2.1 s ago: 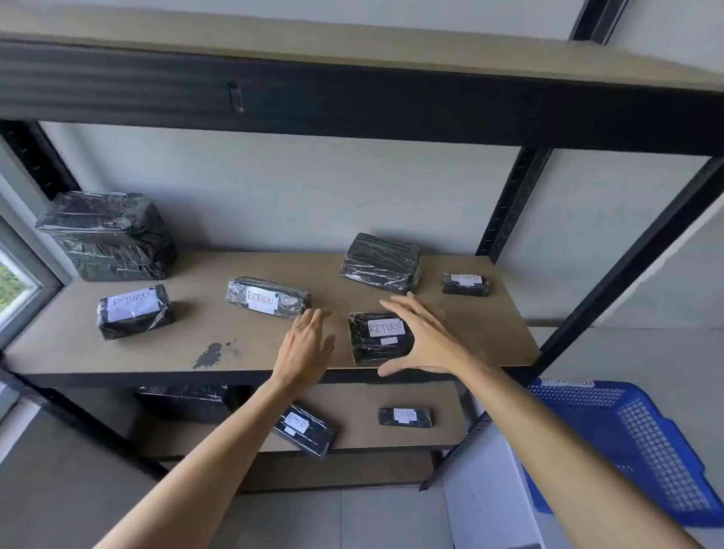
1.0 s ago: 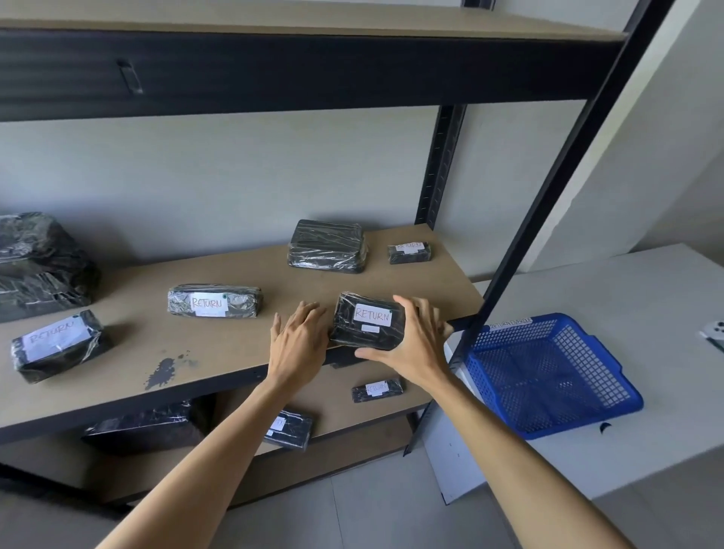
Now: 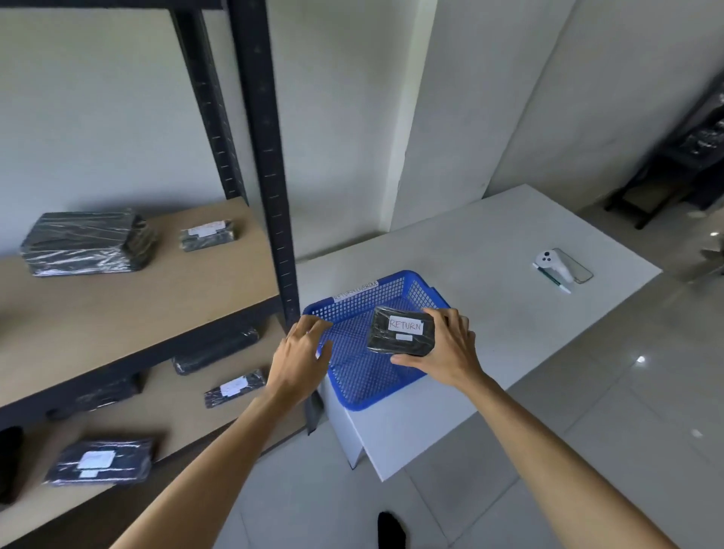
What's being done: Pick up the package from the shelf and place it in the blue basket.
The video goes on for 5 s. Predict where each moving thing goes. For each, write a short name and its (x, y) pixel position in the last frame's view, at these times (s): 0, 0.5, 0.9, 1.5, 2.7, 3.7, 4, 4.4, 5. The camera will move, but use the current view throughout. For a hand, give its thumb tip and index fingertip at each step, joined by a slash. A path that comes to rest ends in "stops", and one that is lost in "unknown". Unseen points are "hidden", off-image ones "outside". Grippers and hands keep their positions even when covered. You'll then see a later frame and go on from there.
squarish black package with RETURN label: (403, 332) (384, 318) (382, 321) (388, 316) (394, 312) stops
small black package with RETURN label: (207, 235) (207, 235) (207, 235) (207, 235) (207, 235) (207, 235) (207, 235) (194, 246) (284, 321)
left hand: (327, 344)/(329, 325) (363, 310)/(355, 288) (358, 312)/(358, 285) (349, 333)/(342, 305) (324, 362)/(323, 337) (98, 314)/(86, 290) (146, 293)/(135, 270) (146, 292)/(144, 271) (195, 364)/(197, 335)
right hand: (393, 363)/(425, 312) (392, 334)/(395, 295) (393, 338)/(390, 302) (393, 331)/(387, 309) (384, 335)/(375, 315) (187, 269)/(184, 245) (202, 248)/(203, 210) (184, 258)/(196, 241) (273, 341)/(292, 317)

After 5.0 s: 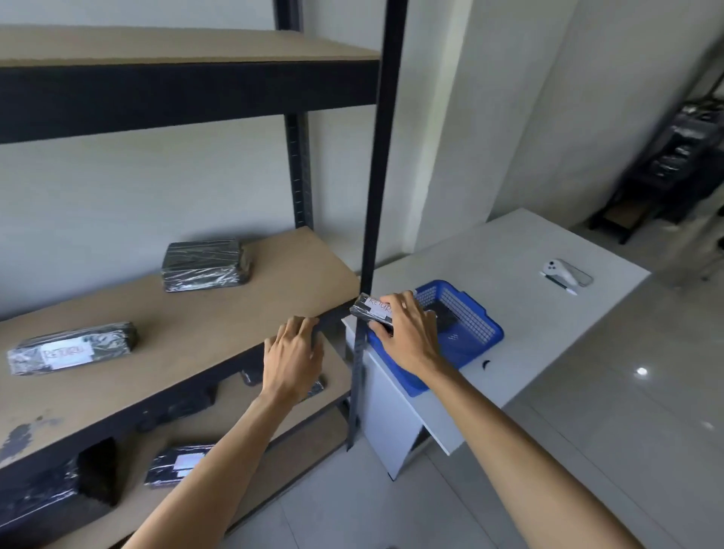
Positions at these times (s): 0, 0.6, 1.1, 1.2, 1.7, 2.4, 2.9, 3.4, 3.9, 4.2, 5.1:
small black package with RETURN label: (376, 311) (437, 322) (398, 337) (394, 338) (386, 334) stops
slim black package with RETURN label: (316, 387) (316, 387) (316, 387) (316, 387) (316, 387) (316, 387) (316, 387) (316, 387) (296, 398) (299, 398) (367, 343)
left hand: (317, 345)/(315, 324) (401, 347)/(389, 330) (396, 371)/(381, 334) (396, 373)/(380, 334) (396, 369)/(380, 334) (396, 355)/(383, 336) (299, 428)/(290, 411) (281, 424)/(265, 411) (292, 424)/(259, 411) (286, 429)/(261, 415) (347, 378)/(327, 358)
right hand: (373, 325)/(385, 307) (437, 334)/(444, 318) (402, 344)/(398, 329) (398, 343)/(393, 329) (390, 338)/(387, 326) (403, 333)/(399, 325) (357, 380)/(355, 373) (309, 403)/(307, 389) (305, 405)/(300, 388) (308, 407)/(305, 390) (375, 358)/(376, 334)

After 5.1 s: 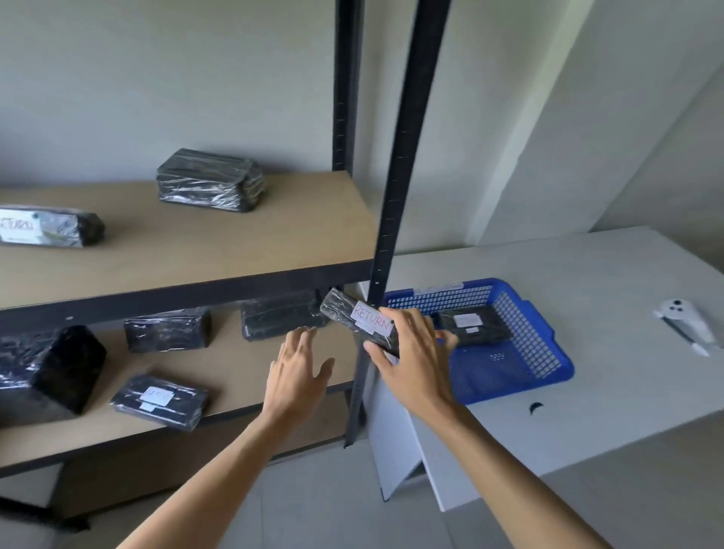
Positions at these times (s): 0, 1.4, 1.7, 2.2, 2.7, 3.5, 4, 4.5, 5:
slim black package with RETURN label: (364, 319) (465, 360) (486, 352) (485, 351) (495, 351) stops
flat wide black package with RETURN label: (161, 402) (161, 402) (161, 402) (161, 402) (161, 402) (161, 402) (151, 400) (166, 394) (217, 383)
left hand: (330, 358)/(314, 326) (419, 363)/(401, 324) (415, 365)/(400, 325) (416, 361)/(403, 325) (332, 376)/(319, 349) (97, 434)/(89, 412) (106, 430)/(99, 404) (123, 425)/(115, 396) (143, 400)/(129, 363)
right hand: (370, 342)/(381, 313) (463, 373)/(456, 349) (486, 364)/(480, 341) (491, 363)/(480, 336) (405, 337)/(401, 329) (191, 417)/(188, 409) (143, 426)/(167, 380) (163, 416)/(183, 374) (214, 415)/(240, 359)

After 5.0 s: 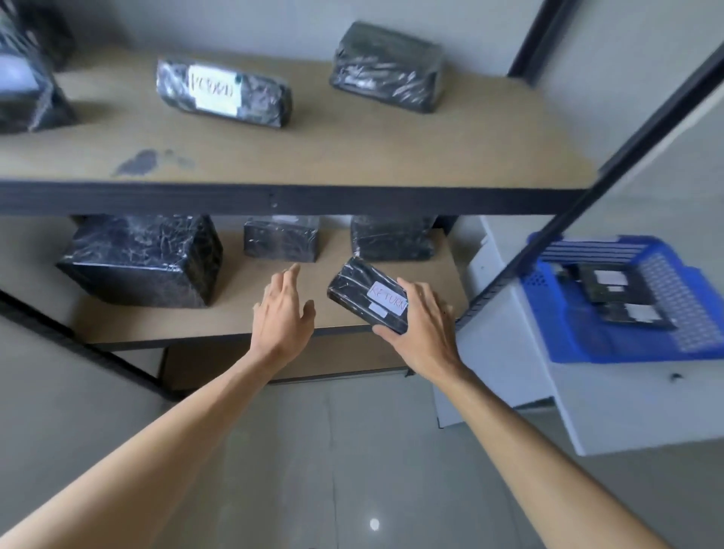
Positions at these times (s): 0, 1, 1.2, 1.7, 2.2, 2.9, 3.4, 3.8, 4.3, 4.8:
slim black package with RETURN label: (637, 315) (637, 315) (637, 315) (637, 315) (637, 315) (637, 315) (640, 310) (663, 280) (581, 290) (594, 293)
flat wide black package with RETURN label: (377, 298) (689, 291) (672, 302) (614, 321) (624, 332) (633, 334) stops
left hand: (309, 302)/(294, 263) (612, 297)/(597, 257) (609, 312)/(593, 278) (589, 314)/(567, 281) (580, 318)/(563, 283) (585, 312)/(562, 276) (588, 316)/(571, 274) stops
right hand: (374, 328)/(401, 278) (694, 328)/(708, 275) (676, 337)/(682, 287) (620, 354)/(601, 300) (622, 336)/(608, 311) (658, 306)/(641, 286) (659, 327)/(645, 299) (671, 297)/(664, 268) (581, 306)/(570, 274) (587, 310)/(571, 281)

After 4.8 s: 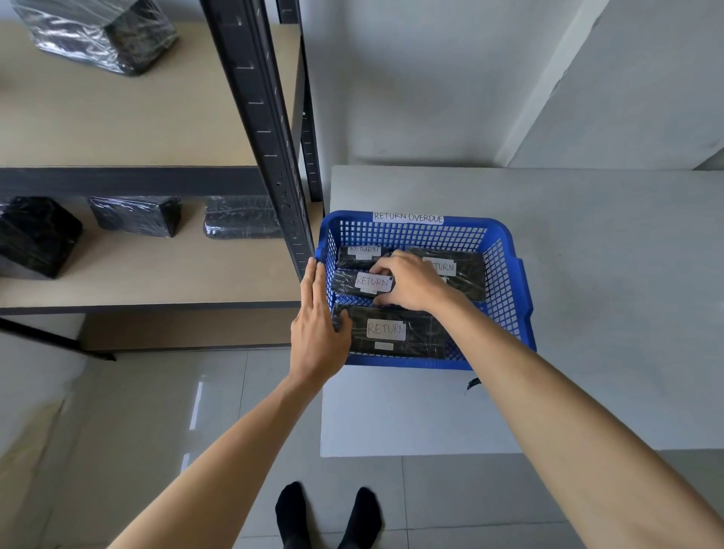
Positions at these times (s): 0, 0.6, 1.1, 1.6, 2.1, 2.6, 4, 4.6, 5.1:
slim black package with RETURN label: (370, 283) (368, 297) (372, 295) (372, 295) (372, 295) (372, 295) (372, 295) (445, 296) (450, 298)
flat wide black package with RETURN label: (390, 332) (390, 332) (390, 332) (390, 332) (390, 332) (390, 330) (440, 334) stops
right hand: (373, 301)/(371, 268) (375, 292)/(369, 281) (446, 308)/(446, 246) (450, 300)/(445, 237) (383, 287)/(375, 280) (417, 318)/(442, 317) (388, 314)/(437, 287) (463, 283)/(454, 281) (449, 299)/(446, 282)

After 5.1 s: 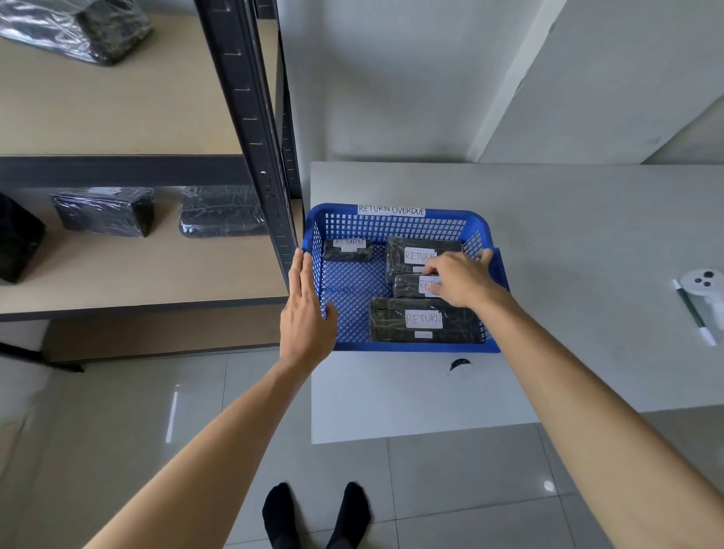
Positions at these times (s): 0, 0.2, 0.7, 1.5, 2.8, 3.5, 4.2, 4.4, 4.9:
slim black package with RETURN label: (430, 285) (449, 284) (449, 284) (449, 284) (449, 284) (449, 284) hidden hidden hidden
long shiny package with RETURN label: hidden hidden hidden outside outside outside outside outside (342, 277)
left hand: (329, 304)/(305, 253) (329, 304)/(306, 253) (333, 299)/(308, 251) (27, 311)/outside outside outside outside outside (269, 275)/(269, 233)
right hand: (429, 285)/(426, 270) (362, 298)/(370, 275) (367, 302)/(375, 284) (253, 282)/(264, 249) outside outside outside (151, 346)/(216, 284) (350, 303)/(395, 266)

